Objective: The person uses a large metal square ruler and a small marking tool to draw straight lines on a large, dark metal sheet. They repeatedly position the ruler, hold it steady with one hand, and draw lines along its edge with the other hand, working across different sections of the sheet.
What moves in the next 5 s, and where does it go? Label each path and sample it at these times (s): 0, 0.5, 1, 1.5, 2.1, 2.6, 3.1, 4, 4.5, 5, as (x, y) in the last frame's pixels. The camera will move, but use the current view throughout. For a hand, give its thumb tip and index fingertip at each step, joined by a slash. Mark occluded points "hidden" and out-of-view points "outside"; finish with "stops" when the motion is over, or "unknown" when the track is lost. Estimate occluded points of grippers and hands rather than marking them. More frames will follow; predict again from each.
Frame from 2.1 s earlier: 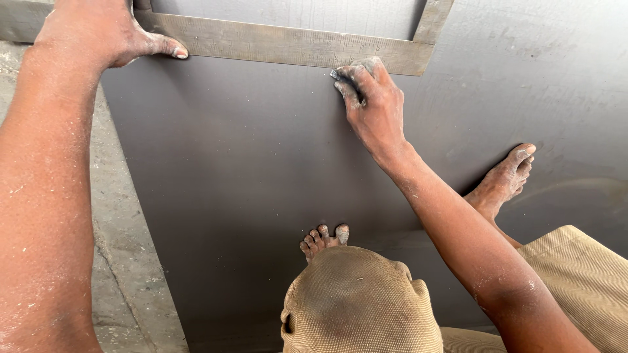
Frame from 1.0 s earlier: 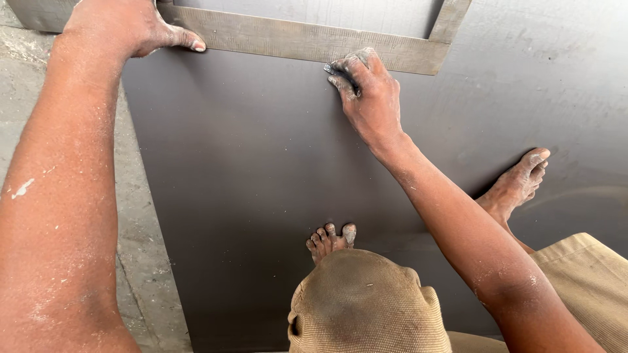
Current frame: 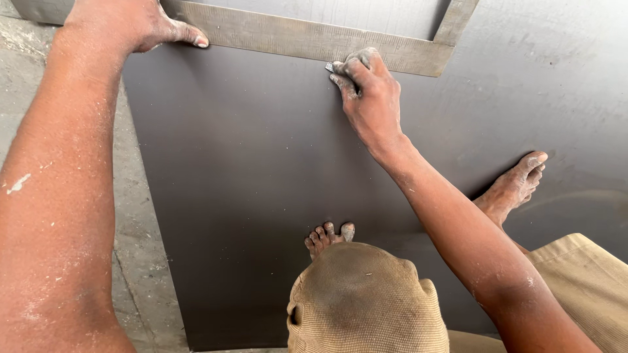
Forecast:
small dark marking tool: (334, 68) (323, 81) (316, 61) (314, 90) (302, 57) (302, 69) (305, 136) (305, 60) (307, 79) (300, 56)
left hand: (206, 46)/(144, 43) (202, 48)/(142, 34) (204, 38)/(144, 38) (199, 45)/(143, 30) (199, 40)/(145, 39) (197, 46)/(144, 47) (201, 52)/(151, 29) (212, 40)/(164, 42) (214, 45)/(164, 47) (221, 35)/(178, 36)
right hand: (339, 80)/(345, 72) (321, 99)/(328, 86) (322, 69)/(329, 61) (309, 106)/(312, 93) (309, 65)/(312, 57) (302, 73)/(309, 64) (311, 131)/(315, 117) (316, 69)/(319, 65) (305, 87)/(312, 76) (309, 66)/(312, 58)

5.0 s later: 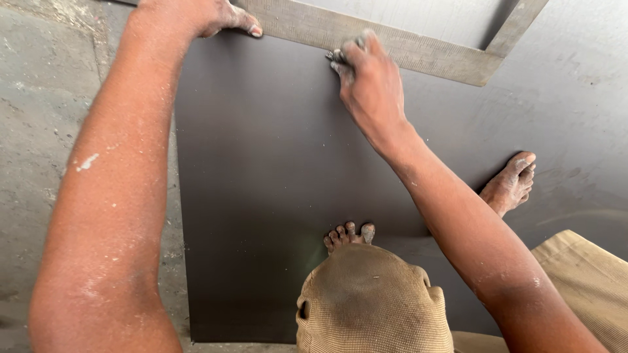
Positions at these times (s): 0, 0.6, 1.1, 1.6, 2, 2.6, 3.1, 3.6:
large L-shaped metal square ruler: (326, 29) (321, 43) (187, 4) (206, 16) (219, 3) outside (213, 1) (157, 13)
small dark marking tool: (334, 57) (501, 52) (342, 14) (384, 34) (387, 112) (228, 35) (241, 135) (452, 186)
left hand: (256, 32)/(213, 31) (246, 47)/outside (153, 22)/(102, 13) (181, 36)/(138, 28) (199, 24)/(150, 13) (206, 31)/(158, 9) (186, 24)/outside (149, 36)/outside
right hand: (341, 67)/(345, 59) (487, 61)/(495, 46) (326, 25)/(342, 13) (370, 43)/(371, 28) (382, 115)/(383, 99) (230, 44)/(229, 23) (257, 145)/(260, 132) (468, 199)/(468, 189)

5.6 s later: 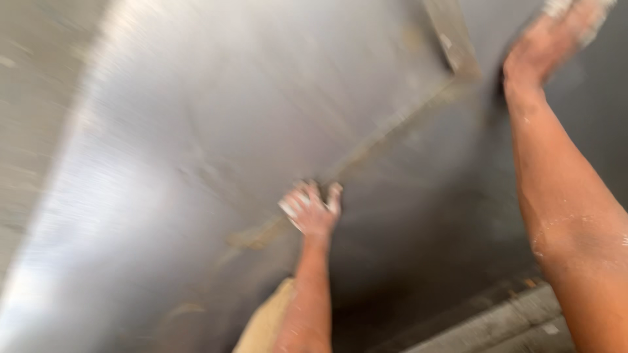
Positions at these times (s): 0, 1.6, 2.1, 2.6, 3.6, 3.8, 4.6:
large L-shaped metal square ruler: (378, 140) (337, 182) (464, 155) (464, 125) (470, 111) (470, 116) (474, 119)
small dark marking tool: hidden (385, 25) (590, 91) (573, 72) (463, 178) (455, 178) (507, 187)
left hand: (330, 187)/(302, 185) (292, 265)/(273, 269) (386, 225)/(348, 213) (367, 222)/(332, 197) (383, 216)/(350, 188) (386, 214)/(354, 188) (395, 207)/(359, 184)
right hand: outside (379, 26)/outside (581, 87)/outside (567, 74)/(604, 36) (463, 182)/(458, 174) (462, 180)/(455, 176) (522, 181)/(528, 177)

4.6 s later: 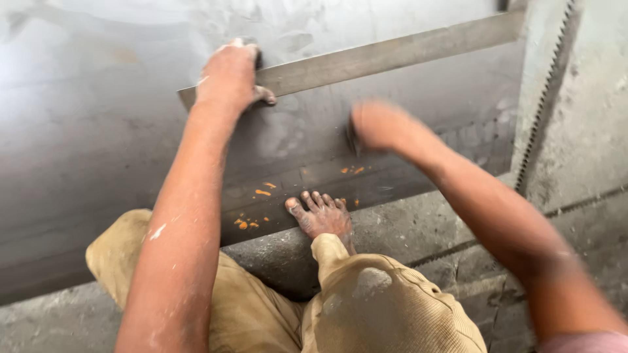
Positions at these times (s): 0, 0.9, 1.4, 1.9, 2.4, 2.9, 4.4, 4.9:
large L-shaped metal square ruler: (373, 57) (361, 51) (367, 59) (356, 51) (363, 45) (379, 55) (341, 90) (335, 50)
small dark marking tool: (352, 135) (315, 162) (193, 132) (192, 126) (192, 125) hidden hidden (423, 73)
left hand: (270, 103)/(250, 60) (261, 95)/(240, 62) (267, 64)/(262, 58) (271, 69)/(264, 58) (269, 61)/(262, 52) (268, 67)/(269, 62) (251, 118)/(228, 85) (237, 78)/(216, 41)
right hand: (364, 133)/(368, 133) (320, 172)/(320, 166) (203, 138)/(195, 130) (203, 126)/(200, 124) (202, 131)/(197, 127) (262, 192)/(260, 188) (435, 179)/(441, 164) (421, 87)/(430, 75)

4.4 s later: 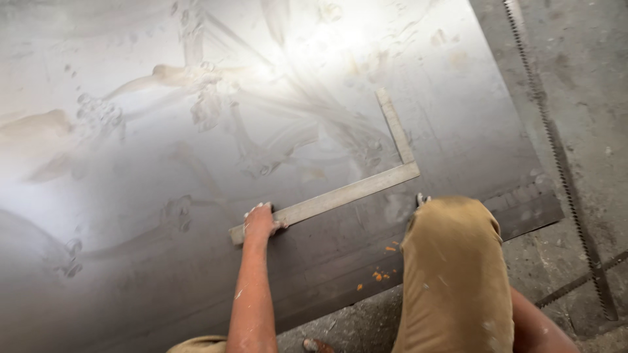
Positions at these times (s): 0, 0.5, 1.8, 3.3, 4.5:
large L-shaped metal square ruler: (339, 197) (329, 178) (320, 182) (319, 182) (333, 180)
small dark marking tool: hidden (383, 176) (348, 183) (343, 183) (379, 172)
left hand: (287, 228)/(270, 212) (276, 206)/(260, 190) (274, 209)/(255, 197) (274, 211)/(255, 200) (282, 207)/(260, 196)
right hand: (423, 239)/(424, 228) (386, 183)/(388, 175) (350, 185)/(350, 181) (346, 185)/(346, 180) (382, 176)/(381, 172)

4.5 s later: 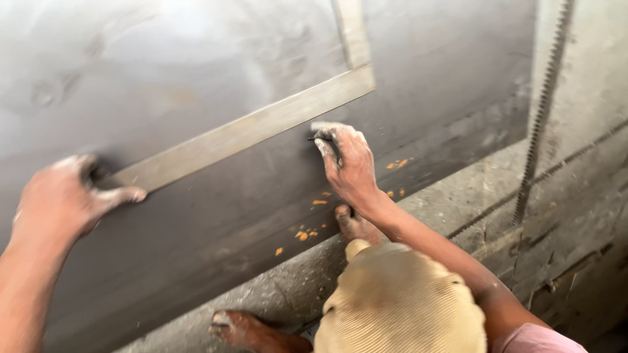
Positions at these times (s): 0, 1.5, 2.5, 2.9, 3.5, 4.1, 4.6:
large L-shaped metal square ruler: (245, 131) (232, 151) (85, 161) (142, 122) (164, 120) (155, 119) (137, 134)
small dark marking tool: (319, 138) (323, 146) (388, 12) (255, 107) (264, 115) (253, 120) outside
left hand: (145, 200)/(100, 177) (124, 207)/(77, 183) outside (20, 182)/outside (31, 185)/outside (38, 185)/outside outside
right hand: (324, 145)/(324, 137) (322, 146)/(329, 140) (412, 25)/(403, 21) (255, 113)/(269, 87) (266, 114)/(270, 103) (237, 123)/(241, 110) outside

